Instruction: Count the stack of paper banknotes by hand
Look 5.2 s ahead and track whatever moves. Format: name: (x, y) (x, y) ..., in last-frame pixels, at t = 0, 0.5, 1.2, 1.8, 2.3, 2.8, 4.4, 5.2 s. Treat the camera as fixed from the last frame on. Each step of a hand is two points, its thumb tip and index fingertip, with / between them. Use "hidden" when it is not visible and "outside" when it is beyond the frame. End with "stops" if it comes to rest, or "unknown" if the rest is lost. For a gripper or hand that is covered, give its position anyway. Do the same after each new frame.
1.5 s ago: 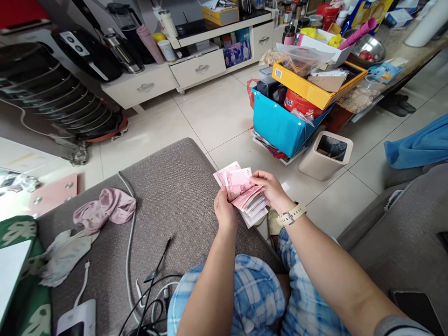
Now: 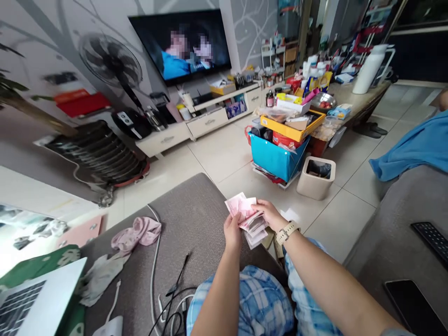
stack of paper banknotes: (246, 218) (254, 246) (256, 239) (252, 226) (257, 234) stops
left hand: (241, 212)/(242, 211) (248, 240)/(250, 237) (244, 230)/(249, 230) (242, 222)/(246, 220) (246, 228)/(249, 228) (244, 226)/(247, 225) (243, 226)/(248, 224) (251, 227)/(251, 223)
right hand: (252, 207)/(251, 208) (260, 236)/(262, 236) (262, 227)/(267, 231) (259, 217)/(262, 220) (263, 220)/(265, 223) (264, 219)/(266, 222) (266, 219)/(267, 223) (267, 219)/(270, 222)

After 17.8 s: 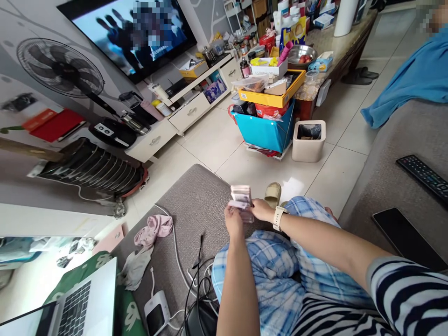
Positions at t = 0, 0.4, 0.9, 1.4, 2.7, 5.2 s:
stack of paper banknotes: (242, 203) (250, 193) (259, 190) (258, 191) (257, 192) (248, 202)
right hand: (245, 209)/(245, 209) (251, 197)/(249, 197) (258, 183)/(250, 191) (255, 186)/(249, 193) (254, 186)/(249, 196) (253, 204)/(251, 203)

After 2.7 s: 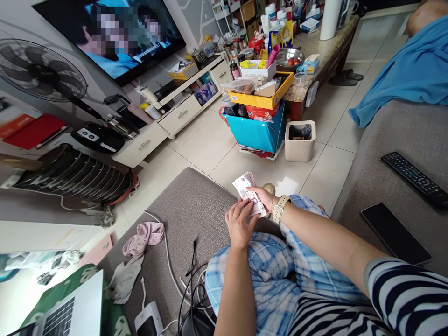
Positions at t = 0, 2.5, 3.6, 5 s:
stack of paper banknotes: (249, 194) (240, 204) stops
left hand: (257, 214)/(253, 203) (239, 205)/(243, 202) (237, 207)/(241, 206) (241, 206)/(244, 206)
right hand: (246, 188)/(241, 198) (245, 206)/(243, 206) unknown

